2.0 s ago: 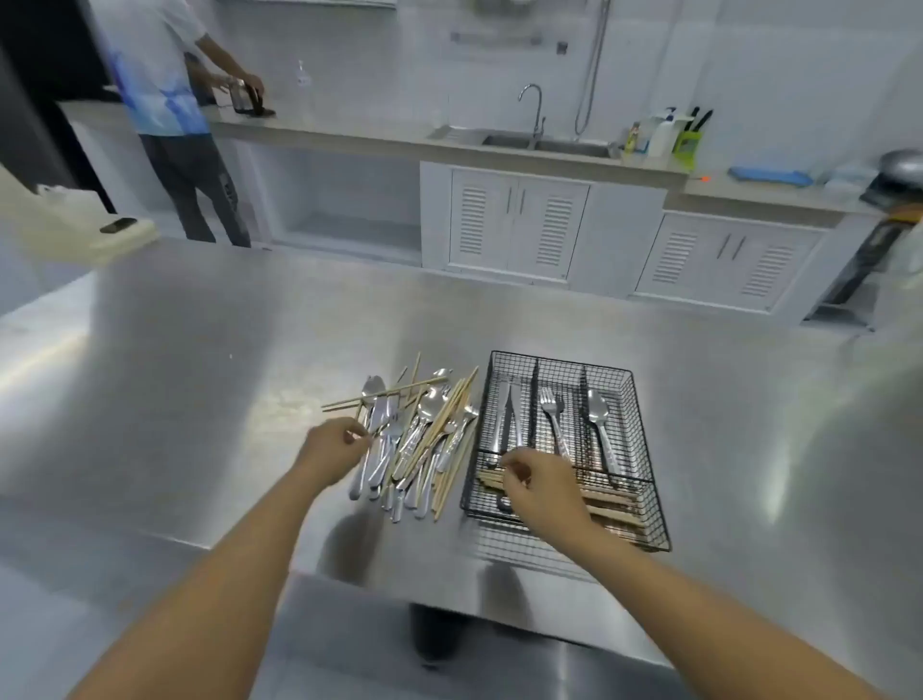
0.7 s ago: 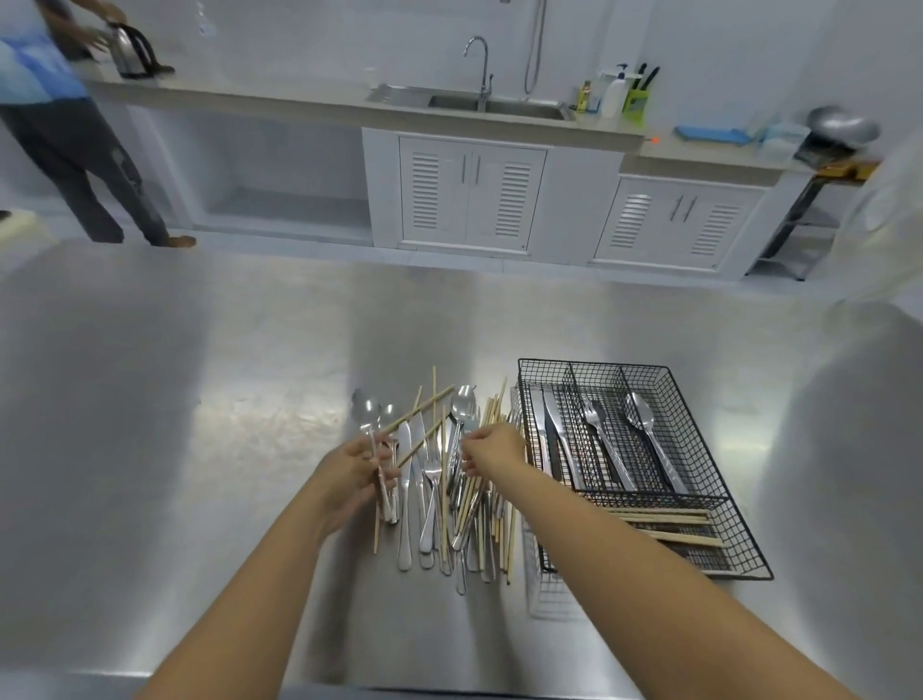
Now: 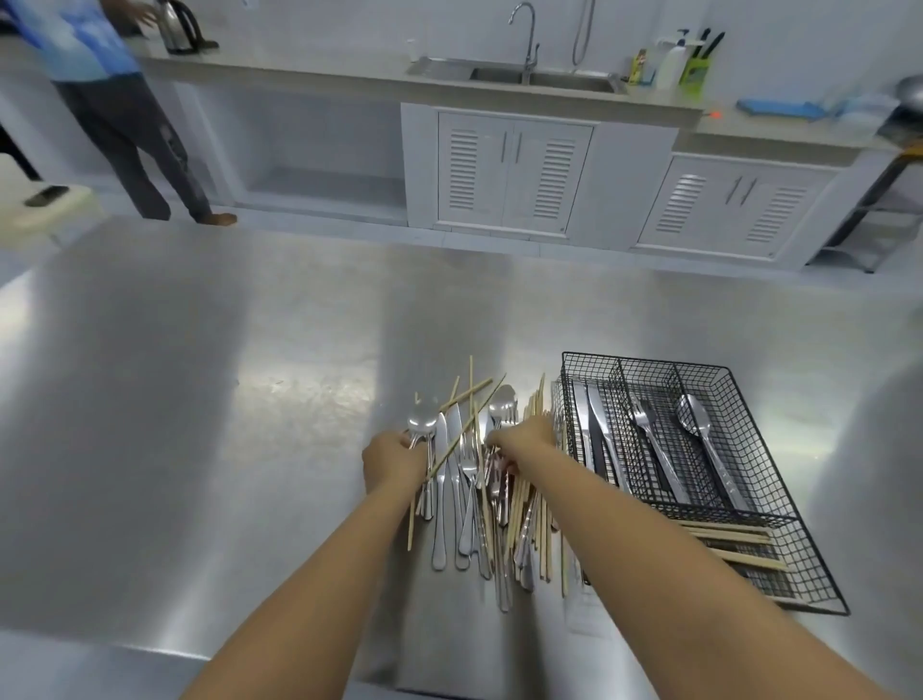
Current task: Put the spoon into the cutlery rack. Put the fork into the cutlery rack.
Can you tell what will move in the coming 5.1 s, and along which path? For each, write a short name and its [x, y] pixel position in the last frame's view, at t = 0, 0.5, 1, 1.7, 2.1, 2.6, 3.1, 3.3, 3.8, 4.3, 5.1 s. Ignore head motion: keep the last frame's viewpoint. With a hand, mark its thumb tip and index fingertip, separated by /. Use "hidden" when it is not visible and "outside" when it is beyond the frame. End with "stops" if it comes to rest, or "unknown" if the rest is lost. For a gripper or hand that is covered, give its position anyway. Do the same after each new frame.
steel spoon: [503, 433] [522, 429] [549, 436] [752, 448] [744, 452] hidden hidden hidden hidden hidden hidden
pair of steel spoons: [420, 450] [432, 442] [428, 437] [540, 427] [714, 442] [731, 437] [724, 443] stops
steel fork: hidden hidden hidden hidden hidden hidden hidden hidden hidden [534, 497] [617, 457]
bunch of steel forks: hidden hidden hidden hidden hidden hidden hidden hidden hidden [470, 466] [506, 430]
left hand: [417, 450]/[413, 462] [435, 448]/[425, 451] [444, 428]/[448, 436] [546, 430]/[553, 434] [720, 457]/[702, 446] [737, 448]/[712, 406] [580, 401]/[585, 403] [491, 439]/[485, 444] [499, 476]/[460, 479] [479, 489]/[470, 487] [528, 454]/[512, 440]
right hand: [490, 445]/[506, 445] [520, 439]/[514, 440] [549, 449]/[542, 446] [744, 454]/[746, 453] [824, 427]/[807, 433] [889, 453]/[868, 459] [780, 402]/[773, 401] [711, 402]/[703, 401] [542, 488]/[540, 470] [532, 486]/[548, 474] [610, 446]/[604, 445]

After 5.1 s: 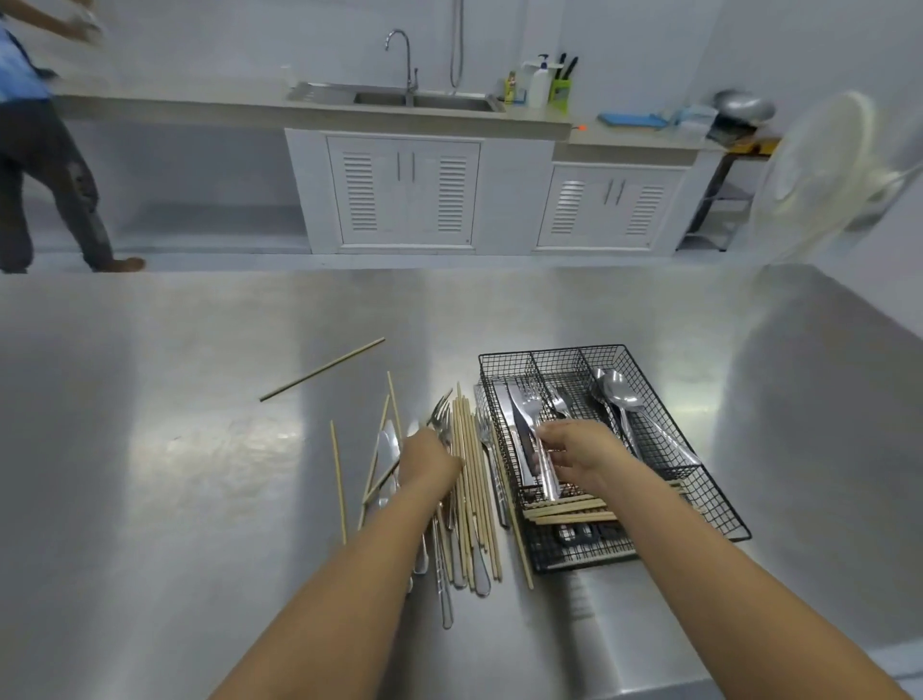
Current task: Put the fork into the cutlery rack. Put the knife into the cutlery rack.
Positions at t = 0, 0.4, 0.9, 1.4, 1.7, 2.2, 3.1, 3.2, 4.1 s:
steel fork: [542, 445] [589, 423] [584, 427] [579, 430] [579, 430] hidden hidden hidden hidden
bunch of steel forks: [437, 440] [444, 450] [424, 429] [391, 424] [404, 422] [461, 423] [600, 419] [599, 418] [584, 439]
steel fork: [492, 465] [492, 465] [492, 465] [480, 453] [474, 447] [582, 416] hidden hidden hidden
left hand: [462, 460]/[444, 449] [454, 451]/[430, 445] [426, 412]/[430, 415] [391, 412]/[408, 423] [415, 406]/[431, 414] [465, 393]/[476, 409] [587, 417]/[570, 405] [576, 421]/[569, 401] [386, 486]/[374, 493]
right hand: [535, 436]/[530, 435] [593, 424]/[591, 417] [547, 411]/[541, 398] [487, 458]/[481, 449] [478, 468]/[473, 455] [574, 409]/[576, 406] [655, 430]/[666, 426] [650, 430]/[663, 426] [482, 502]/[479, 502]

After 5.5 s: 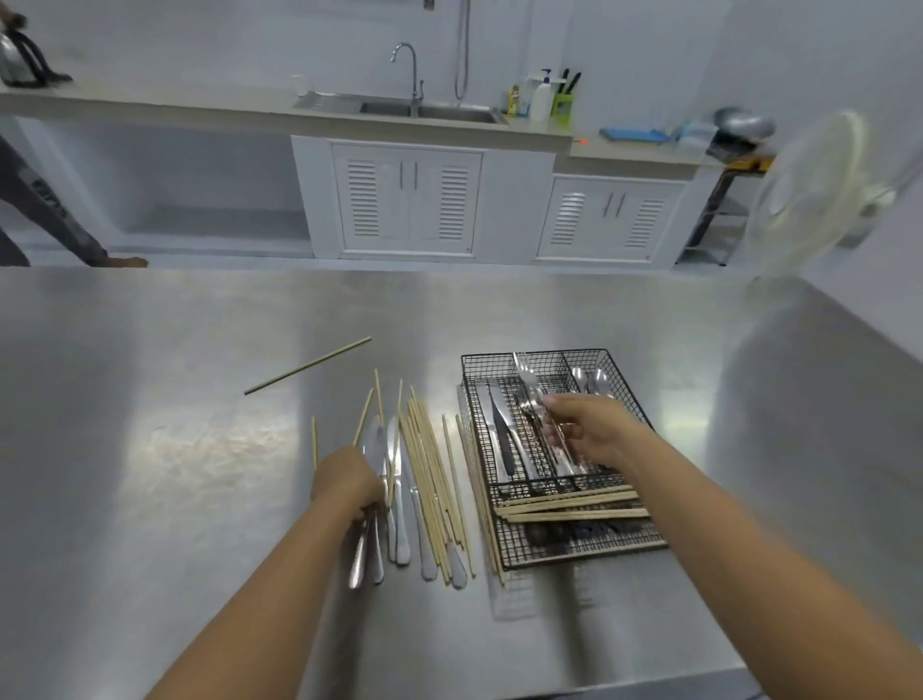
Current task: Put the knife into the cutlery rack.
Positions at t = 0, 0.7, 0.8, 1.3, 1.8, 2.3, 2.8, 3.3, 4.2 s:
bunch of steel table knives: [368, 505] [371, 497] [372, 481] [365, 486] [377, 487] [375, 483] [374, 477] [382, 475] [383, 487]
small bunch of steel table knives: [415, 517] [415, 517] [415, 517] [415, 517] [415, 517] [415, 517] [415, 517] [431, 508] [426, 498]
left hand: [373, 495]/[363, 489] [380, 478]/[370, 493] [378, 461]/[375, 482] [379, 466]/[371, 482] [382, 492]/[364, 480] [376, 479]/[369, 489] [381, 474]/[388, 477] [421, 513]/[389, 503] [404, 505]/[376, 505]
right hand: [541, 406]/[535, 407] [561, 403]/[551, 397] [536, 402]/[526, 390] [429, 512]/[417, 515] [457, 513]/[452, 512] [467, 508]/[457, 510] [433, 528]/[446, 518] [440, 498]/[429, 504] [415, 523]/[437, 515]

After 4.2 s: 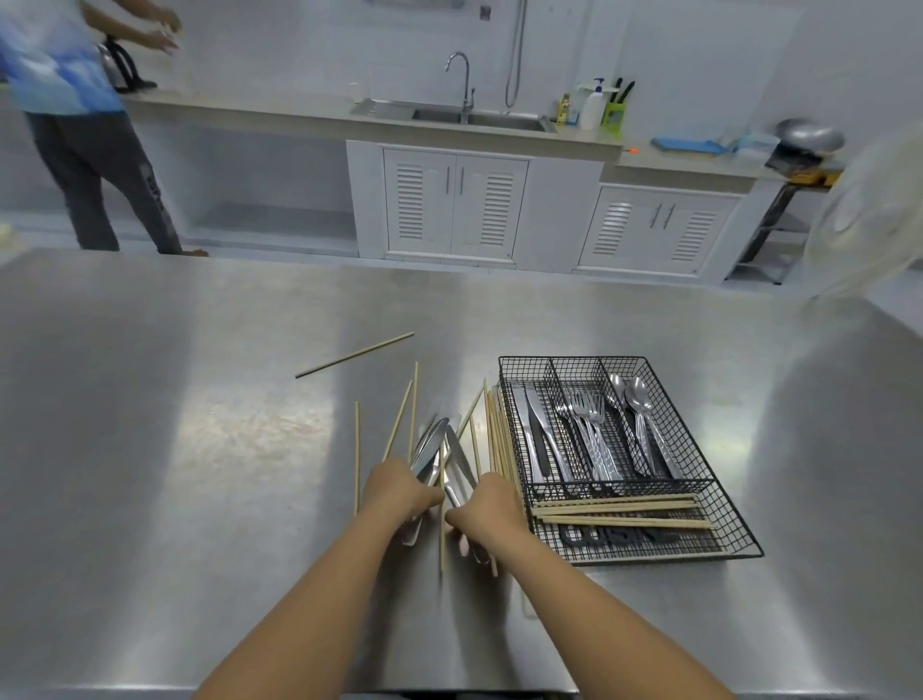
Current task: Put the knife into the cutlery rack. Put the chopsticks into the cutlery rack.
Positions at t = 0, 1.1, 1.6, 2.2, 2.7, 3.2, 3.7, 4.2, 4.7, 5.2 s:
bunch of steel table knives: [421, 473] [418, 455] [415, 446] [501, 393] [535, 408] [537, 417] [544, 429] [535, 428] stops
small bunch of steel table knives: [461, 488] [594, 435] [541, 423] [549, 437] stops
bundle of wooden chopsticks: [500, 447] [500, 447] [500, 447] [500, 447] [500, 447] [500, 447] [500, 447] [500, 447] [516, 457] [473, 443]
left hand: [439, 493]/[413, 491] [410, 482]/[408, 492] [424, 439]/[429, 445] [516, 389]/[519, 380] [550, 414]/[531, 406] [551, 416]/[533, 423] [529, 431]/[532, 436] [461, 404]/[437, 406] [374, 436]/[373, 436] [364, 384]/[331, 359]
right hand: [450, 511]/[471, 506] [585, 456]/[568, 454] [548, 430]/[542, 429] [615, 393]/[603, 394] [738, 423]/[729, 426] [682, 423]/[663, 426] [675, 422]/[658, 425] [625, 414]/[610, 421] [467, 458]/[481, 453] [470, 467]/[488, 459]

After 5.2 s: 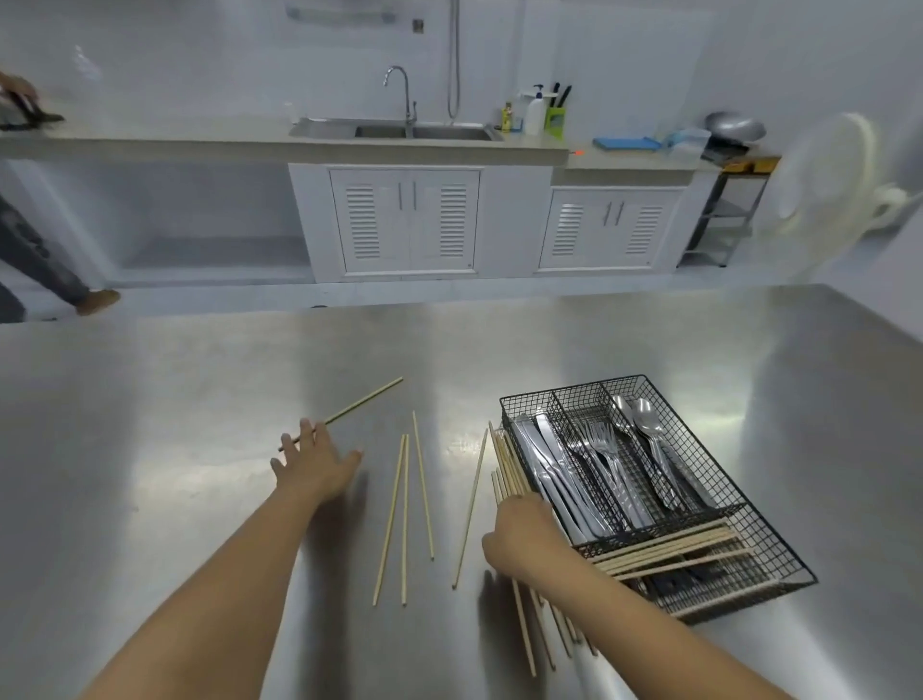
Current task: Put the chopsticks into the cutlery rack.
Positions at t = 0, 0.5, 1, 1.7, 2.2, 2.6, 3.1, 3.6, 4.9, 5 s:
bundle of wooden chopsticks: [526, 541] [518, 542] [517, 550] [478, 540] [462, 547] [458, 543] [436, 401] [470, 433] [519, 474] [519, 480]
left hand: [359, 448]/[317, 423] [335, 449]/[309, 427] [362, 513]/[354, 510] [433, 503]/[429, 513] [463, 502]/[458, 514] [479, 490]/[451, 498] [455, 367]/[449, 393] [486, 431]/[469, 468] [538, 361]/[568, 372] [557, 385]/[576, 387]
right hand: [499, 534]/[513, 518] [505, 538]/[511, 526] [492, 531]/[522, 494] [479, 522]/[489, 502] [479, 516]/[470, 517] [479, 533]/[455, 526] [539, 476]/[525, 463] [578, 463]/[566, 446] [480, 445]/[492, 481] [479, 455]/[487, 480]

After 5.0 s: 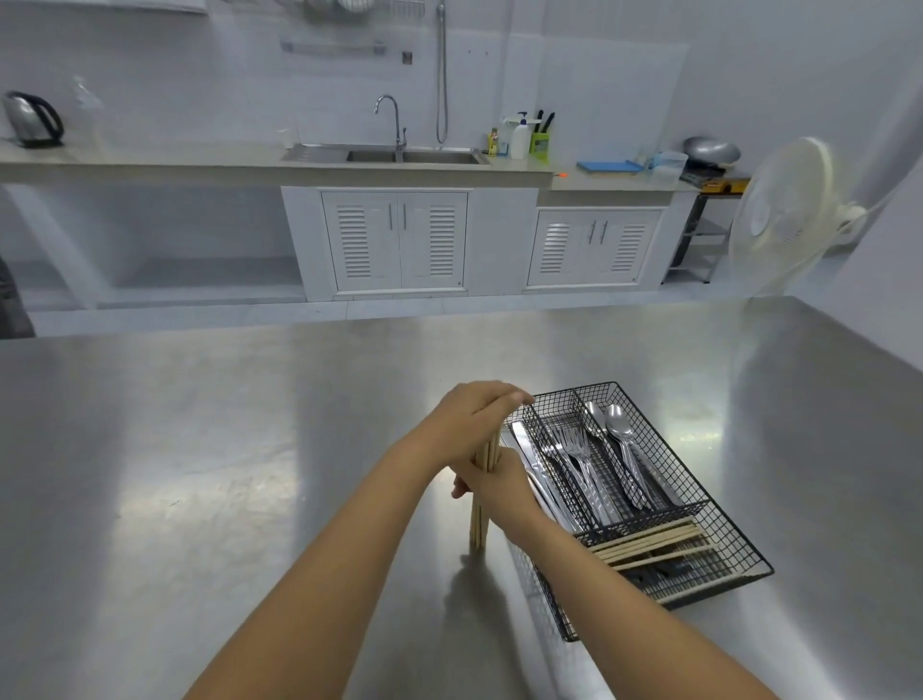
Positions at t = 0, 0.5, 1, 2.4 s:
bundle of wooden chopsticks: [483, 476] [622, 415] [639, 557] [617, 567]
left hand: [518, 385]/[537, 388] [438, 367]/[459, 367] [530, 464]/[511, 450] [510, 499]/[491, 465]
right hand: [450, 455]/[456, 479] [592, 372]/[599, 415] [633, 565]/[621, 555] [699, 498]/[684, 474]

